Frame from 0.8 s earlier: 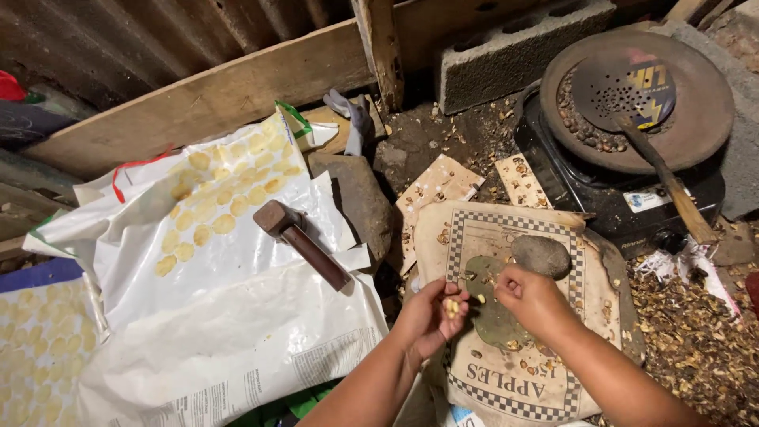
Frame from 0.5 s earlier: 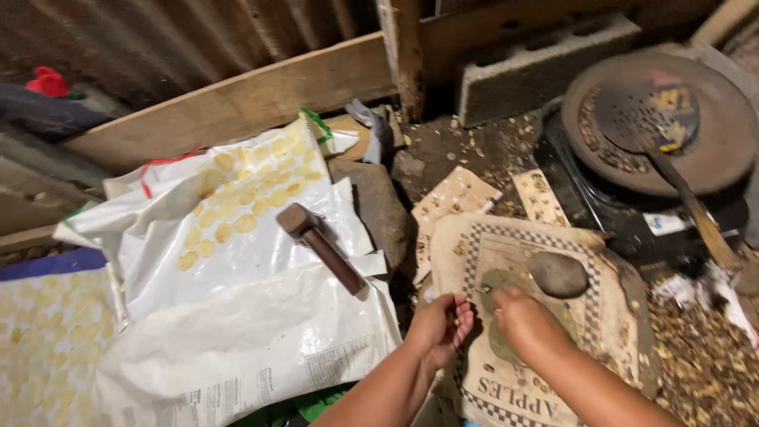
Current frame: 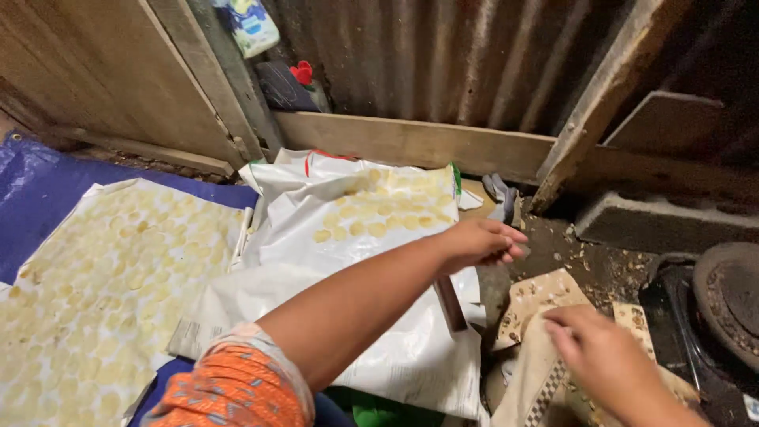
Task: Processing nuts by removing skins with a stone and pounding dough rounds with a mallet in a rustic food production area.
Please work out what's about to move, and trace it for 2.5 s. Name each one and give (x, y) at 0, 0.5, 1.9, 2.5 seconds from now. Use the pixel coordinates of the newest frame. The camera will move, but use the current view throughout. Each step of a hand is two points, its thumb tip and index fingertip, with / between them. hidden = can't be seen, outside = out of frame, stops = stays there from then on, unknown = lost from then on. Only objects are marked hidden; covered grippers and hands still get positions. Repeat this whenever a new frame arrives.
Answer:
brown square-headed mallet: (447, 294) (438, 271) (456, 216) (456, 220)
left hand: (505, 242)/(520, 243) (383, 244)/(385, 243) (424, 236)/(423, 236) (401, 248)/(399, 240)
right hand: (553, 329)/(546, 317) (433, 278)/(444, 276) (452, 226)/(462, 240) (445, 230)/(461, 239)

